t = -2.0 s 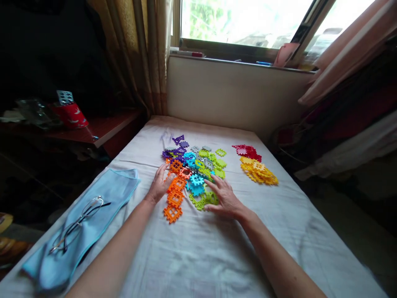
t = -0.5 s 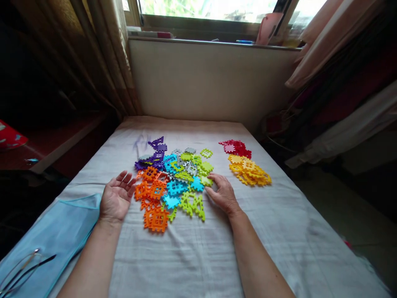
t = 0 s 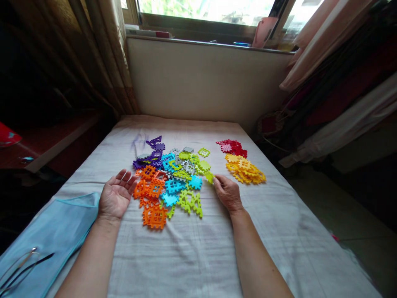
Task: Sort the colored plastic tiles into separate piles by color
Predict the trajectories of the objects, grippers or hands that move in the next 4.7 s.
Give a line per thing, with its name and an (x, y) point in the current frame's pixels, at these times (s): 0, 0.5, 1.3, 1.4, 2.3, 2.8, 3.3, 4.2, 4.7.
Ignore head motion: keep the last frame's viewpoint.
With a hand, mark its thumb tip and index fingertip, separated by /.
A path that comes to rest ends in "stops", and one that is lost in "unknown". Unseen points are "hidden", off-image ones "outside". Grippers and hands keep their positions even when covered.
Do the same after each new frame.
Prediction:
solid lime green square tile: (209, 177) (218, 184) (219, 186) (219, 186) (219, 186) (219, 186) (219, 186) (220, 181) (224, 181)
pile of yellow tiles: (245, 171) (245, 171) (246, 169) (245, 168) (234, 166) (234, 166) (237, 162) (242, 166) (242, 166)
pile of red tiles: (232, 148) (232, 148) (232, 148) (232, 148) (225, 143) stops
right hand: (215, 179)/(211, 177) (223, 178)/(219, 177) (227, 163)/(231, 156) (225, 163)/(229, 157) (220, 146)/(230, 142) (237, 163)/(251, 151) (233, 167)/(242, 157) (220, 186)/(220, 176) (222, 183)/(221, 178)

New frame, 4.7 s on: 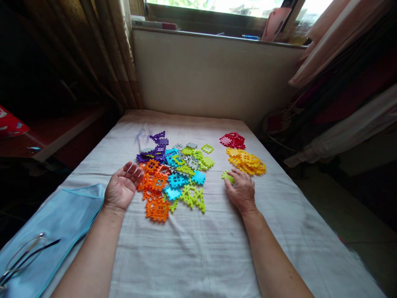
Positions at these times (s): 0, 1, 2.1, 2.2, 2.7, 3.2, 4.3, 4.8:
lime green triangle tile: (199, 200) (205, 192) (226, 183) (228, 182) (228, 182) (228, 182) hidden hidden
lime green triangle tile: (189, 195) (189, 195) (189, 195) (189, 195) (189, 196) (208, 182) (226, 179) (226, 179)
right hand: (225, 179)/(224, 174) (207, 197)/(207, 184) (211, 188)/(210, 185) (200, 197)/(199, 192) (190, 207)/(196, 207) (214, 190)/(216, 193) (215, 190)/(215, 193) (191, 206)/(191, 205)

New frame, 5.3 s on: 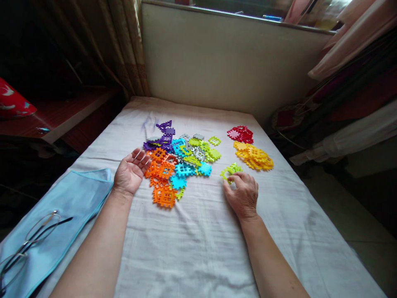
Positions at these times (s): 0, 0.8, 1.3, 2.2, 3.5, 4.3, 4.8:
lime green square frame tile: (179, 194) (179, 194) (177, 194) (183, 188) hidden (231, 174) (231, 174)
right hand: (226, 180)/(227, 181) (226, 180)/(225, 178) (180, 202)/(175, 196) (192, 189)/(189, 191) (209, 138)/(214, 135) (187, 154)/(185, 148) (189, 175)/(193, 166)

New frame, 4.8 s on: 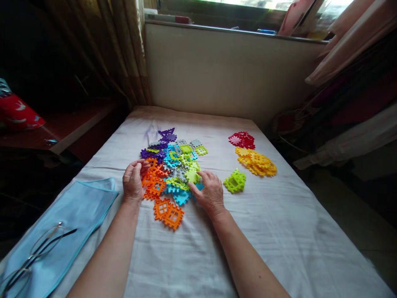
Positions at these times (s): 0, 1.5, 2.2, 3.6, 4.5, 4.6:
solid lime green square tile: (193, 175) (233, 179) (233, 179) hidden hidden hidden
lime green cutout tile: hidden (195, 176) (197, 177) (227, 179) (233, 181) (233, 181)
right hand: (192, 182)/(196, 174) (202, 181)/(198, 172) (200, 182)/(198, 182) (228, 176)/(226, 176) (187, 189)/(184, 182) (186, 189)/(184, 183)

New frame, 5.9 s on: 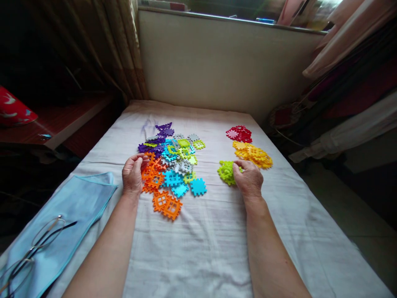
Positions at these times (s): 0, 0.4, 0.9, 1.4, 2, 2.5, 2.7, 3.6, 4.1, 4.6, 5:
lime green window tile: (189, 177) (189, 177) (189, 177) (190, 180) (193, 181) (202, 181) (204, 177) (224, 169) (227, 170) stops
solid light blue square tile: (198, 187) (198, 187) (192, 191) (190, 199) (189, 201) (189, 201) (189, 201) (189, 201) (189, 201) (182, 196) (176, 191)
right hand: (236, 164)/(233, 163) (214, 166)/(211, 166) (193, 186)/(194, 176) (192, 188)/(193, 175) (201, 178)/(199, 178) (207, 172)/(207, 174) (207, 170)/(207, 172) (230, 163)/(229, 161) (180, 173)/(183, 163) (171, 221)/(173, 183) (172, 179)/(171, 167)

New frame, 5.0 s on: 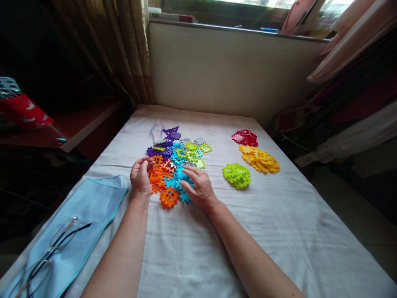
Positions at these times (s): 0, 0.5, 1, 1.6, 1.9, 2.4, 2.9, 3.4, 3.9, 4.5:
solid lime green square tile: (199, 164) (200, 168) (198, 165) (208, 171) (222, 162) (230, 166) (229, 170) (235, 170) hidden hidden
lime green lattice tile: hidden hidden hidden (199, 172) (197, 172) (197, 172) (197, 172) (198, 171) (224, 158) (233, 167)
right hand: (182, 182)/(180, 170) (203, 174)/(201, 173) (203, 167)/(204, 168) (210, 162)/(209, 167) (227, 157)/(225, 160) (228, 162)/(227, 163) (222, 168)/(220, 169) (201, 178)/(199, 170) (224, 163)/(225, 160) (236, 166)/(239, 165)

